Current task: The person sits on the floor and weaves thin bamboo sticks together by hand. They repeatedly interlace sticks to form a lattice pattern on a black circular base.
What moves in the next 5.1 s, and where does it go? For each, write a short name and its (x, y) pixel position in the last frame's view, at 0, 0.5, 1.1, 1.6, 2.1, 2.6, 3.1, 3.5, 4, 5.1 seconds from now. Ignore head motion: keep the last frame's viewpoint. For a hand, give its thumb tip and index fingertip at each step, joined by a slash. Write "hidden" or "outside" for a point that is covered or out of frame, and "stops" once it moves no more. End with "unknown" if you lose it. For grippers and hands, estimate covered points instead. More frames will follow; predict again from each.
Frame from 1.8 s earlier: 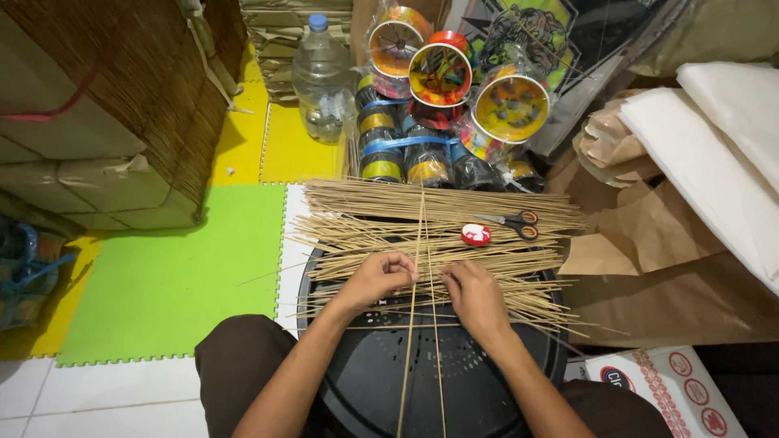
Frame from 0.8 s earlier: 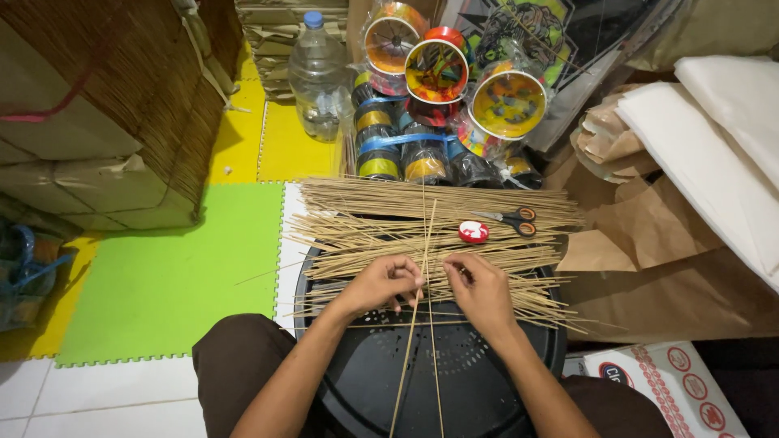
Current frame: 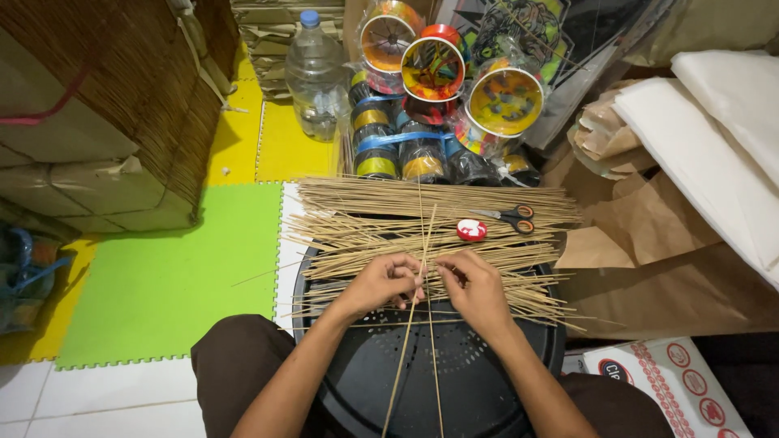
left hand: (421, 284)/(429, 270) (421, 279)/(427, 269) (426, 275)/(429, 270) (429, 274)/(427, 266) (428, 268)/(429, 266) stops

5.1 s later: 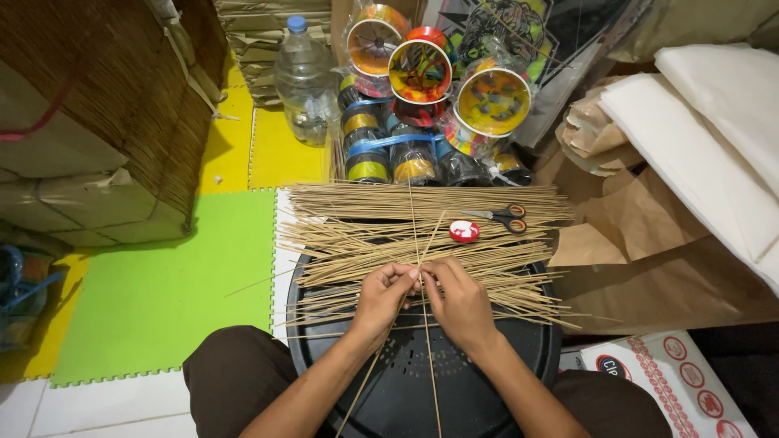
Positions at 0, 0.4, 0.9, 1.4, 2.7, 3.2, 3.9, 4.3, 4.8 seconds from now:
long thin bamboo stick: (392, 324) (394, 324) (393, 323) (367, 311) (353, 301) (358, 294) (359, 295) (362, 306) (380, 316)
left hand: (417, 271)/(419, 272) (418, 272)/(420, 273) (416, 270)/(420, 271) (375, 248)/(378, 246) (344, 232)/(347, 232) (349, 230)/(352, 230) (349, 226)/(351, 227) (369, 233)/(372, 231) (404, 253)/(407, 253)
right hand: (425, 274)/(421, 272) (426, 274)/(421, 272) (425, 275)/(419, 271) (478, 241)/(480, 230) (435, 251)/(433, 240) (423, 219)/(425, 217) (418, 240)/(417, 241) (442, 297)/(436, 297) (451, 284)/(451, 286)

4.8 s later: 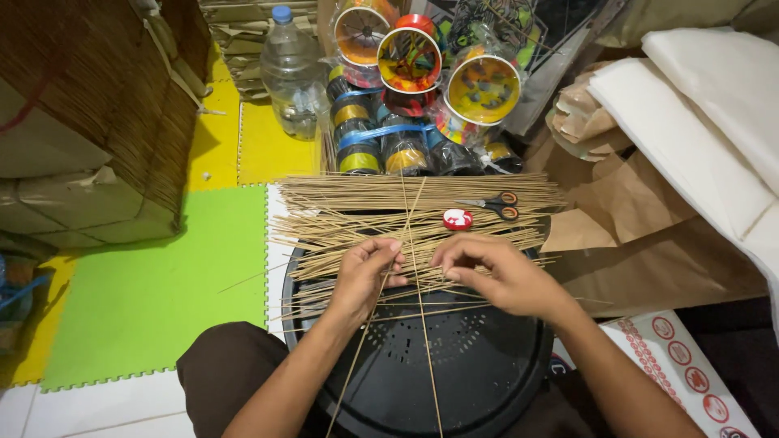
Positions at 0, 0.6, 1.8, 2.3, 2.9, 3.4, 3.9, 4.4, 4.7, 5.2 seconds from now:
long thin bamboo stick: (375, 307) (372, 305) (350, 295) (365, 301) (357, 302) (395, 309) (399, 308) stops
left hand: (398, 243)/(401, 243) (395, 230)/(398, 229) (371, 219)/(370, 220) (391, 233)/(394, 233) (385, 238)/(387, 237) (414, 251)/(414, 251) (419, 260)/(420, 257) (422, 271)/(423, 266) (420, 267)/(421, 262) (419, 265)/(420, 261)
right hand: (445, 272)/(445, 274) (467, 239)/(460, 234) (567, 232)/(567, 239) (482, 284)/(473, 259) (472, 261)/(473, 259) (499, 234)/(498, 234) (436, 255)/(434, 249) (434, 246)/(431, 241) (434, 262)/(430, 252) (434, 253)/(431, 249)

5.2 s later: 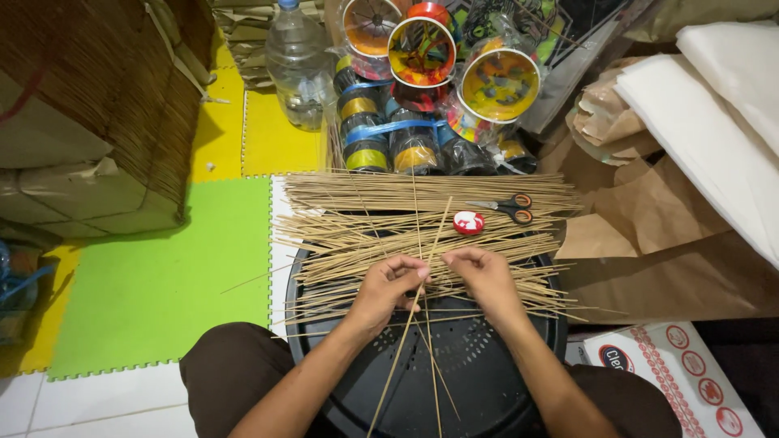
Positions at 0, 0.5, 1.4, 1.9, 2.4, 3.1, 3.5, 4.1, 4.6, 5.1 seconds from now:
left hand: (427, 271)/(428, 266) (432, 279)/(429, 269) (425, 268)/(426, 261) (423, 271)/(425, 265) (434, 283)/(424, 263) (433, 289)/(428, 263) (437, 285)/(439, 277) (440, 285)/(429, 259) (447, 289)/(448, 285) (453, 288)/(446, 286)
right hand: (443, 258)/(440, 254) (434, 268)/(427, 257) (431, 268)/(427, 262) (431, 271)/(427, 265) (429, 268)/(428, 260) (436, 262)/(433, 260) (444, 265)/(442, 261) (446, 268)/(445, 268) (442, 270)/(442, 275) (442, 273)/(440, 278)

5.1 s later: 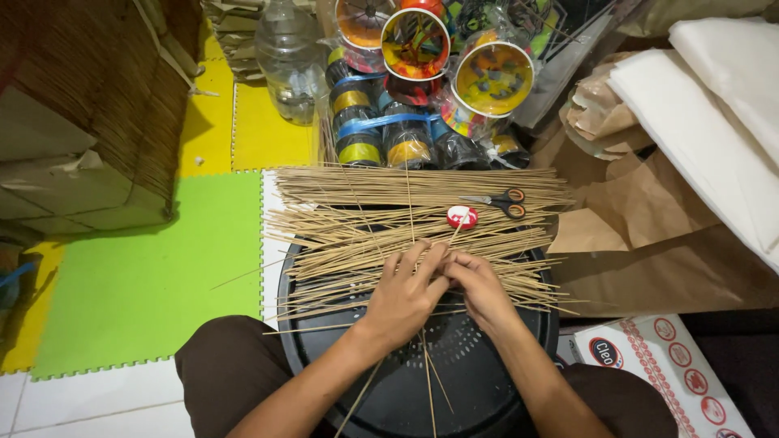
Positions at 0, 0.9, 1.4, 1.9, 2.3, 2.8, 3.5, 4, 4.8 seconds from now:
long thin bamboo stick: (400, 321) (362, 249) (358, 241) (340, 243) (340, 242) (343, 237) (353, 235) (348, 236) (356, 238)
left hand: (448, 282)/(440, 281) (422, 289)/(428, 272) (433, 278)/(437, 260) (442, 264)/(440, 251) (436, 260)/(436, 249) (416, 261)/(420, 253) (425, 281)/(428, 272) (420, 281)/(423, 272) (424, 288)/(428, 278)
right hand: (436, 268)/(434, 272) (466, 245)/(461, 245) (463, 247)/(460, 247) (439, 260)/(434, 260) (436, 262)/(426, 261) (438, 290)/(421, 262) (450, 263)/(452, 291) (475, 266)/(475, 258) (449, 285)/(437, 265)

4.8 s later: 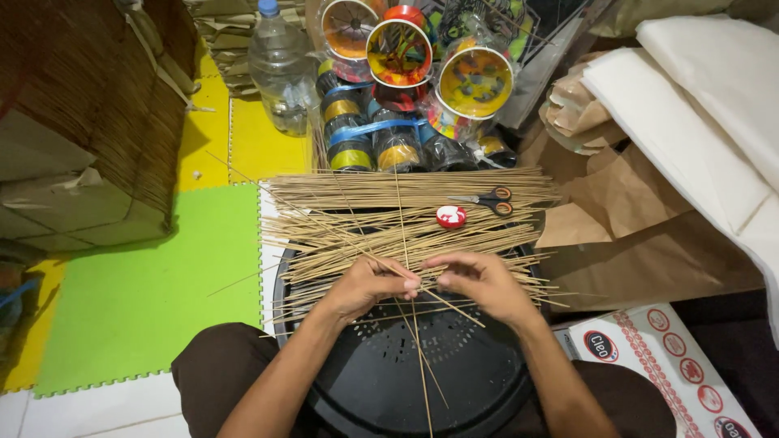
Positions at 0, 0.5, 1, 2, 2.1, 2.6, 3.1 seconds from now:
long thin bamboo stick: (347, 240) (354, 244) (356, 244) (358, 235) (358, 233) (362, 227) (378, 232)
right hand: (437, 281)/(425, 262) (425, 294)/(415, 277) (432, 289)/(417, 274) (423, 290)/(421, 270) (422, 291)/(420, 270) (428, 277)/(432, 261) (420, 278)/(423, 264)

